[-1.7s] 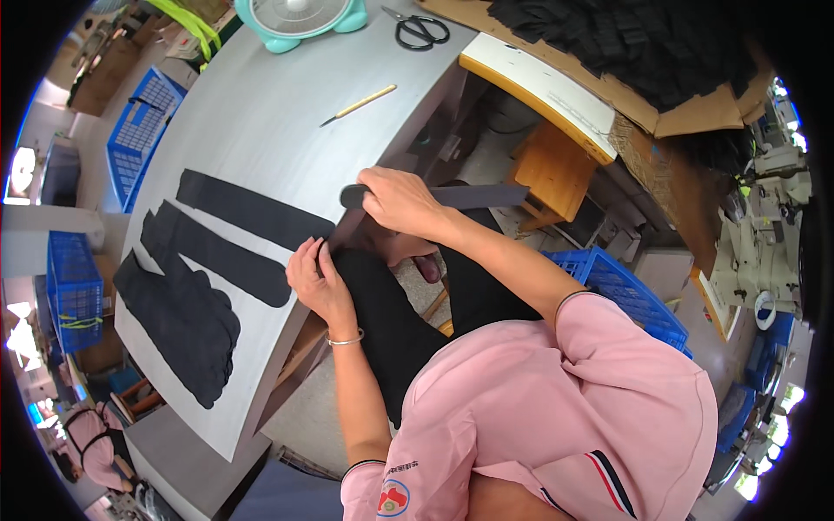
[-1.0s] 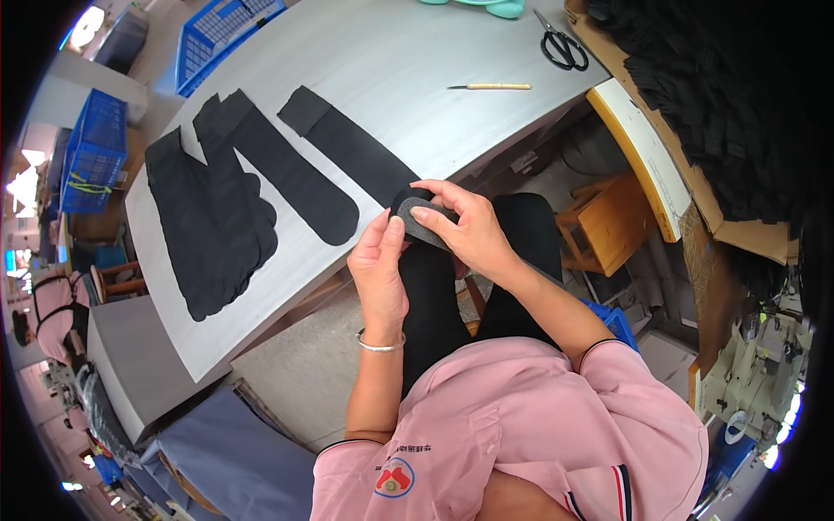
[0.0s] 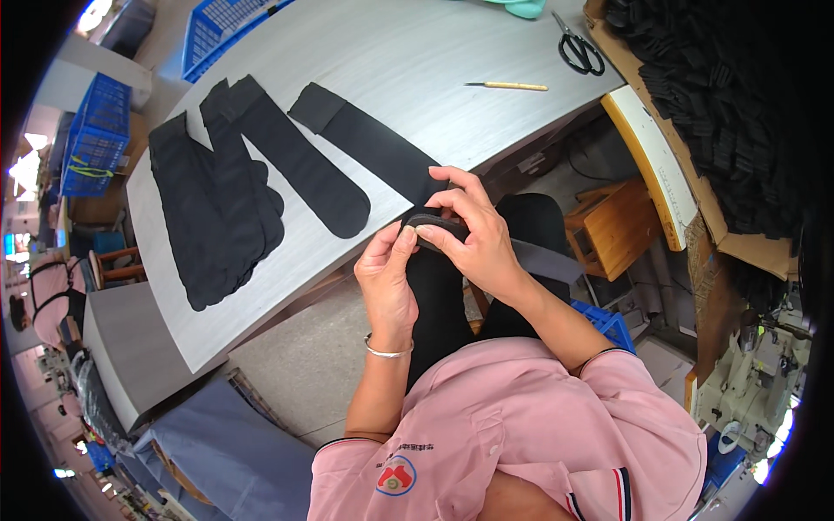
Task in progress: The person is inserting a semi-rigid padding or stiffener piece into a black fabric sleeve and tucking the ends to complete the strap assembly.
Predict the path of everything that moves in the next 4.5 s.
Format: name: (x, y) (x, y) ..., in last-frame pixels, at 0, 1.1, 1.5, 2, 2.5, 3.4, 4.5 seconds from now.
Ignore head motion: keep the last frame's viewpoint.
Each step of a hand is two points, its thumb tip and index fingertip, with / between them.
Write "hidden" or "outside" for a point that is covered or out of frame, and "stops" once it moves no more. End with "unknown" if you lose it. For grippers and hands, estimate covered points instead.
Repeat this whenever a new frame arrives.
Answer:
black fabric sleeve: (369, 143) (377, 155) (382, 161) (383, 165) (382, 167) (384, 172) (396, 166)
gray foam padding strip: (526, 257) (542, 252) (546, 256) (553, 269) (550, 279) (461, 278) (486, 282)
left hand: (409, 231)/(407, 220) (425, 238)/(432, 233) (431, 242)/(438, 237) (439, 246)/(439, 243) (429, 242)/(433, 245) (439, 251)/(435, 252) (460, 258)/(457, 254)
right hand: (425, 228)/(434, 209) (445, 238)/(471, 216) (450, 243)/(468, 231) (448, 254)/(455, 249) (443, 255)/(450, 250) (448, 254)/(448, 245) (472, 259)/(473, 252)

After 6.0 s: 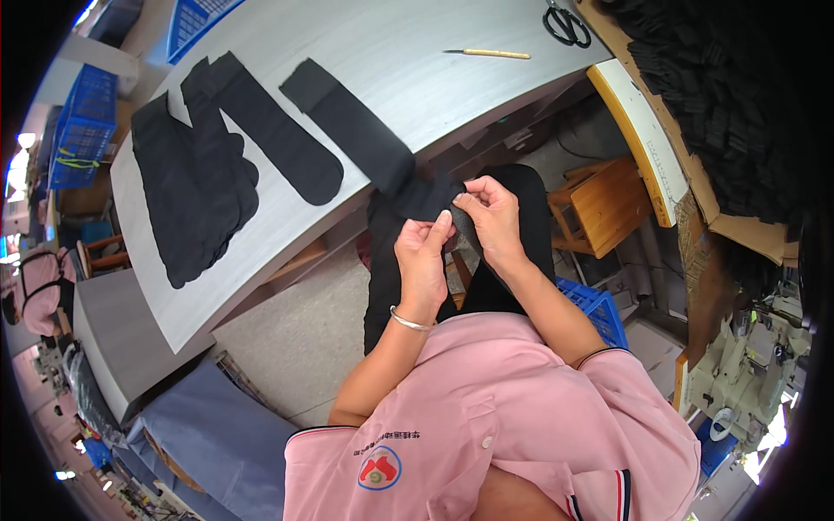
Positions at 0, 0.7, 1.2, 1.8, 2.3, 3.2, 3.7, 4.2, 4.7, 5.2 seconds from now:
black fabric sleeve: (366, 137) (360, 140) (357, 139) (363, 143) (357, 137) (358, 141) (361, 145) (367, 158) (358, 145) (361, 151)
gray foam padding strip: (469, 234) (455, 249) (461, 254) (460, 261) (466, 264) (521, 272) (460, 227) (451, 255) (438, 240) (454, 220)
left hand: (446, 214)/(441, 218) (449, 206)/(452, 201) (422, 198)/(446, 198) (412, 195)/(439, 191) (407, 197)/(433, 192) (430, 197)/(448, 198) (406, 192)/(435, 192) (412, 189)/(435, 194) (413, 191)/(436, 196) (422, 195)/(445, 195)
right hand: (457, 198)/(458, 193) (441, 216)/(447, 194) (434, 209)/(436, 203) (435, 211)/(436, 188) (432, 200)/(441, 196) (467, 241)/(444, 210) (467, 250)/(439, 222) (459, 254)/(442, 233) (453, 239)/(436, 218) (458, 233)/(433, 206)

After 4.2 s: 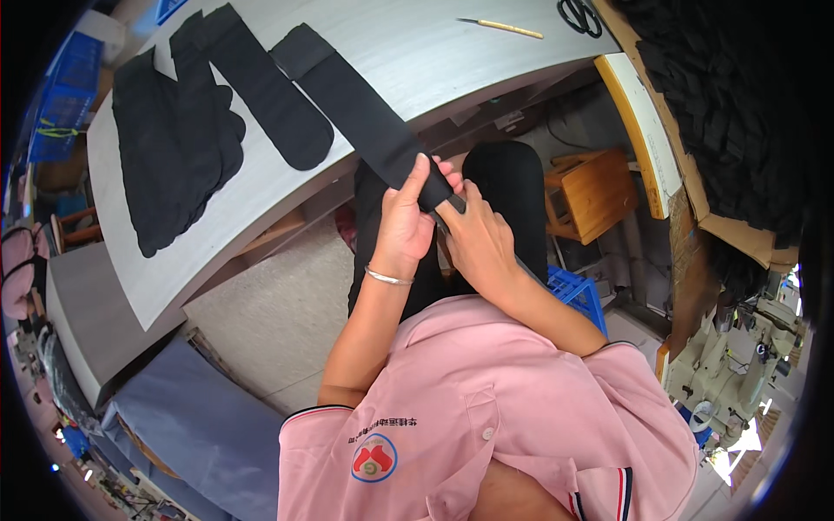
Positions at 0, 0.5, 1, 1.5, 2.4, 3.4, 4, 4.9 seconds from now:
black fabric sleeve: (365, 117) (355, 103) (359, 110) (359, 112) (361, 107) (377, 135) (372, 119) (370, 132)
gray foam padding strip: (447, 227) (433, 210) (452, 190) (455, 193) (436, 186) (450, 217) (446, 200) (439, 198)
right hand: (455, 226)/(438, 202) (448, 210)/(431, 187) (454, 204)/(431, 174) (460, 214)/(435, 178) (437, 191)/(434, 177) (472, 238)/(448, 189) (460, 216)/(436, 181) (449, 215)/(436, 186)

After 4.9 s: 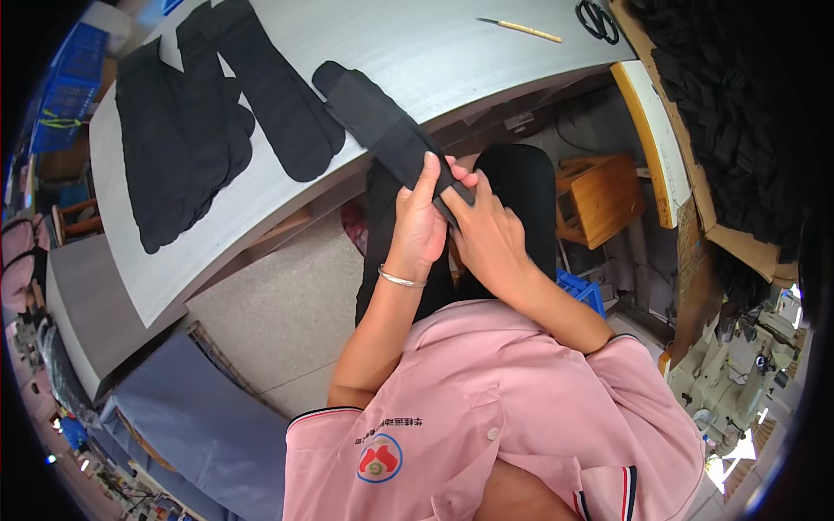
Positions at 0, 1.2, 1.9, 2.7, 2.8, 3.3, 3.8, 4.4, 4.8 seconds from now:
black fabric sleeve: (384, 130) (416, 135) (423, 118) (427, 133) (428, 131) (426, 129) (424, 133) (428, 140) (373, 114)
gray foam padding strip: (453, 202) (468, 225) (473, 241) (466, 268) (465, 263) (461, 255) (461, 262) (462, 273) (453, 234)
left hand: (428, 154)/(449, 161) (464, 158)/(476, 165) (467, 156)/(476, 159) (471, 213)/(479, 209) (472, 213)/(482, 208) (404, 174)/(473, 171) (454, 185)/(473, 189) (462, 220)/(482, 219) (440, 176)/(454, 170)
right hand: (462, 219)/(451, 189) (469, 234)/(462, 192) (380, 48)/(389, 63) (381, 48)/(397, 65) (383, 44)/(396, 60) (384, 45)/(393, 60) (383, 46)/(403, 64) (386, 43)/(403, 62) (461, 126)/(460, 137)

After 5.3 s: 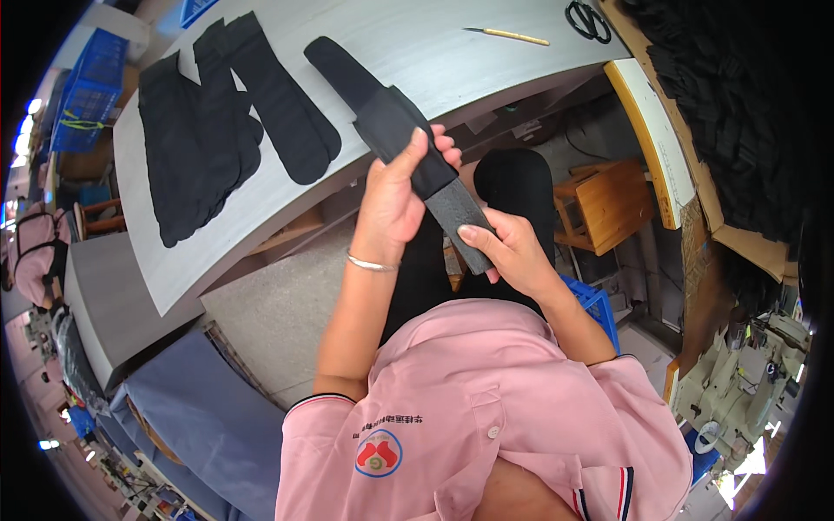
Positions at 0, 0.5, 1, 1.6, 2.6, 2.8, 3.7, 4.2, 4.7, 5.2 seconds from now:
black fabric sleeve: (384, 117) (386, 131) (388, 128) (401, 138) (385, 131) (387, 146) (386, 144) (383, 129) (396, 122) (394, 133)
gray foam padding strip: (455, 211) (451, 217) (449, 213) (459, 241) (454, 219) (452, 221) (447, 231) (452, 237) (454, 232) (453, 254)
left hand: (420, 131)/(438, 131) (386, 103)/(402, 106) (407, 132)/(432, 135) (426, 152)/(442, 153) (439, 168)/(460, 175) (411, 154)/(434, 160) (387, 160)/(436, 156) (424, 151)/(437, 155) (426, 141)/(442, 149) (384, 183)/(456, 184)
right hand: (463, 229)/(470, 247) (486, 269)/(481, 279) (480, 267)/(481, 281) (453, 236)/(444, 197) (464, 224)/(454, 192) (460, 243)/(451, 214) (451, 247)/(444, 211) (442, 81)/(437, 90) (355, 58)/(376, 70) (354, 54)/(379, 68)

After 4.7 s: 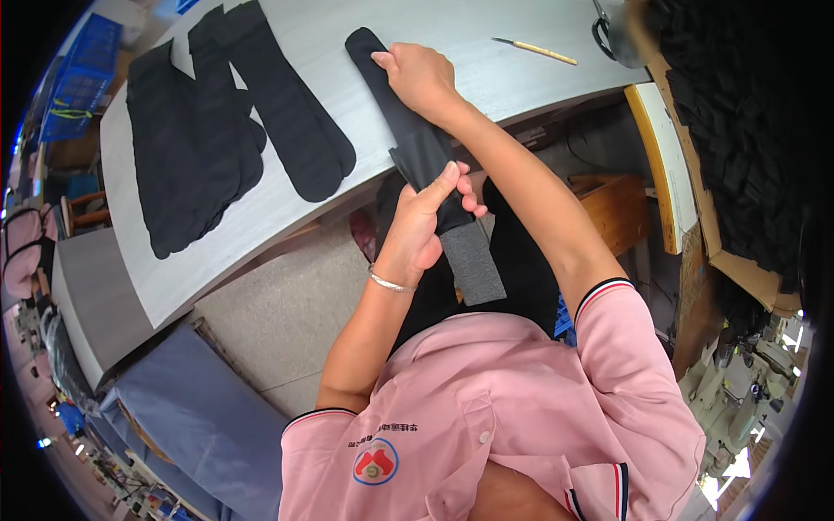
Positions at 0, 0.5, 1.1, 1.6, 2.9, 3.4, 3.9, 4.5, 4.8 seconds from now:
black fabric sleeve: (417, 134) (415, 146) (413, 146) (415, 154) (421, 163) (388, 126) (398, 132) (408, 125) (401, 120)
gray foam padding strip: (472, 257) (465, 274) (455, 276) (462, 283) hidden hidden (463, 256) (472, 251) (476, 249)
left hand: (453, 163)/(466, 170) (405, 204)/(478, 208) (439, 192)/(461, 199) (456, 224)/(474, 224) (415, 277)/(410, 264) (415, 219)/(409, 215) (447, 225)/(448, 238) (457, 220)/(455, 229) (449, 216)/(452, 218)
right hand: (374, 58)/(395, 72) (374, 54)/(398, 70) (372, 54)/(398, 70) (371, 55)/(397, 70) (389, 31)/(404, 44) (437, 224)/(441, 232) (467, 232)/(468, 242) (484, 238)/(496, 251) (494, 237)/(496, 244)

